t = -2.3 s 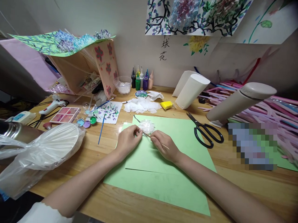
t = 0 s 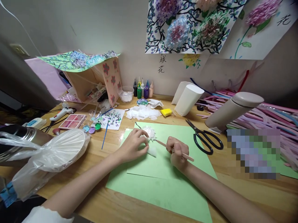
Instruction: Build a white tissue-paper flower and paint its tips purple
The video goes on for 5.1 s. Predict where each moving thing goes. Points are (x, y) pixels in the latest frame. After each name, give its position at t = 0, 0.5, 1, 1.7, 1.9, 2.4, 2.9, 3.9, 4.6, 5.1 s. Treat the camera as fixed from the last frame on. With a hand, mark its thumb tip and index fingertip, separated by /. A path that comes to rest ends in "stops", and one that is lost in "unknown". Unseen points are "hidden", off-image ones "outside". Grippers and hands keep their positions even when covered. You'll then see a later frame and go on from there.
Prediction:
wooden craft stick: (174, 149) (167, 154) (162, 148) (162, 146) (161, 146) (160, 146) (169, 152) (166, 147) (165, 145) (164, 145)
small white tissue square: (152, 151) (154, 147) (151, 141) hidden hidden hidden hidden hidden hidden hidden
left hand: (148, 147)/(149, 148) (149, 142)/(150, 143) (147, 137)/(147, 137) (141, 132)/(143, 132) (141, 132)/(143, 131) (135, 122)/(137, 121) (140, 113)/(140, 114) (149, 135)/(148, 136) (139, 130)/(139, 134) (139, 129)/(139, 132)
right hand: (175, 142)/(170, 153) (165, 148)/(164, 158) (159, 142)/(158, 151) (158, 141)/(158, 149) (156, 140)/(156, 147) (154, 140)/(156, 147) (168, 145)/(165, 155) (161, 141)/(161, 149) (159, 138)/(160, 147) (159, 138)/(160, 148)

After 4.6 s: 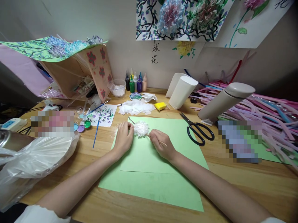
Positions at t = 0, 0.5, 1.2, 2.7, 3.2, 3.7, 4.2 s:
wooden craft stick: (158, 141) (157, 140) (158, 131) (159, 124) (157, 117) (161, 119) (157, 119)
left hand: (132, 126)/(132, 130) (131, 125)/(132, 128) (129, 105)/(129, 107) (150, 120)/(147, 121) (146, 121)/(144, 124) (145, 122)/(144, 125) (146, 115)/(144, 122)
right hand: (152, 134)/(154, 143) (152, 134)/(154, 144) (160, 130)/(154, 127) (165, 130)/(161, 126) (158, 114)/(155, 113) (154, 121)/(149, 124) (151, 121)/(147, 126)

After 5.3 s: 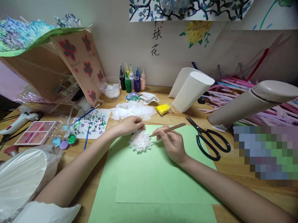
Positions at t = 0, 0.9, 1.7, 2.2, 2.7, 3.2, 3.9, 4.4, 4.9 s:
wooden craft stick: (168, 129) (175, 123) (165, 133) (159, 152) (178, 135) (171, 131) (166, 127) (163, 127) (164, 126)
small white tissue square: (143, 131) (145, 126) (143, 128) (149, 134) (150, 135) (150, 134) (148, 131) hidden hidden
left hand: (146, 124)/(144, 130) (147, 124)/(144, 126) (148, 124)/(146, 128) (151, 130)/(151, 133) (150, 130)/(151, 134) (152, 129)/(150, 134) (151, 125)/(148, 129) (147, 119)/(145, 128) (147, 120)/(145, 129)
right hand: (160, 131)/(154, 137) (169, 124)/(163, 127) (157, 134)/(150, 136) (154, 145)/(145, 146) (165, 134)/(160, 135) (161, 131)/(156, 134) (159, 128)/(153, 133) stops

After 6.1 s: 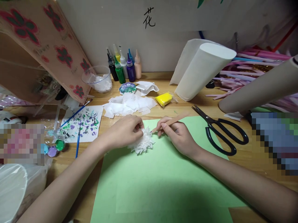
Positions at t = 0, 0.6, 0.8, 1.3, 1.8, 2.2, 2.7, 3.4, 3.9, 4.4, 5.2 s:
wooden craft stick: (170, 122) (169, 123) (168, 123) (167, 122) (168, 121) (171, 120) (171, 120) (174, 119) (163, 181) (162, 156) (167, 205)
small white tissue square: hidden hidden hidden hidden hidden hidden (114, 111) (108, 112) (127, 151) (141, 172) (135, 160)
left hand: (140, 131)/(143, 131) (145, 128)/(144, 133) (143, 126)/(145, 131) (141, 123)/(143, 129) (134, 115)/(136, 119) (113, 110)/(114, 109) (114, 101)/(116, 98) (110, 95)/(111, 84) (122, 152)/(125, 145) (134, 160)/(139, 153) (131, 151)/(135, 147)
right hand: (160, 123)/(158, 131) (159, 124)/(154, 131) (159, 125)/(153, 132) (158, 123)/(154, 130) (160, 121)/(156, 129) (164, 119)/(158, 127) (164, 119)/(159, 127) (166, 118)/(160, 124) (153, 179)/(145, 179) (152, 155)/(143, 159) (155, 203)/(143, 190)

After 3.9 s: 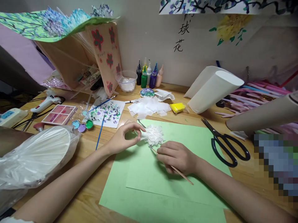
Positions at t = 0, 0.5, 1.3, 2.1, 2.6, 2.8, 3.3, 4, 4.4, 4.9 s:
wooden craft stick: (171, 166) (174, 147) (175, 180) (168, 154) (169, 155) (169, 154) (170, 165) (173, 161) (177, 163) (179, 150)
small white tissue square: (143, 139) (153, 157) (150, 146) (152, 141) hidden hidden hidden hidden hidden hidden
left hand: (141, 138)/(144, 133) (148, 147)/(154, 142) (147, 140)/(150, 138) (148, 141)/(151, 137) (150, 139)/(150, 135) (149, 138)/(150, 135) (146, 135)/(149, 135) (145, 135)/(147, 137) (147, 140)/(151, 139) (147, 149)/(156, 146)
right hand: (163, 163)/(156, 163) (165, 145)/(157, 146) (166, 176)/(155, 169) (160, 150)/(154, 152) (161, 151)/(155, 152) (161, 151)/(155, 153) (161, 154)/(154, 155) (165, 152)/(158, 156) (169, 154)/(164, 161) (170, 147)/(165, 150)

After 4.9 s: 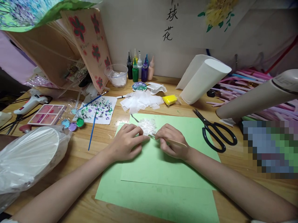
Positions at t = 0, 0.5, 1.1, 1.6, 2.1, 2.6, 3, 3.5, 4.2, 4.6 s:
wooden craft stick: (170, 141) (176, 136) (179, 142) (174, 131) (171, 142) (169, 140) (166, 146) (172, 153) (265, 137) (229, 154)
left hand: (140, 142)/(149, 139) (131, 112)/(130, 109) (142, 123)/(140, 126) (155, 140)/(155, 139) (151, 135)/(152, 133) (139, 123)/(140, 125) (135, 123)/(137, 125) (136, 121)/(136, 123) (139, 128)/(139, 129) (150, 142)/(150, 123)
right hand: (161, 138)/(157, 142) (166, 135)/(162, 141) (168, 140)/(164, 146) (167, 132)/(163, 138) (164, 140)/(161, 146) (161, 138)/(157, 142) (158, 140)/(152, 143) (161, 143)/(156, 143) (253, 134)/(253, 130) (218, 150)/(213, 147)

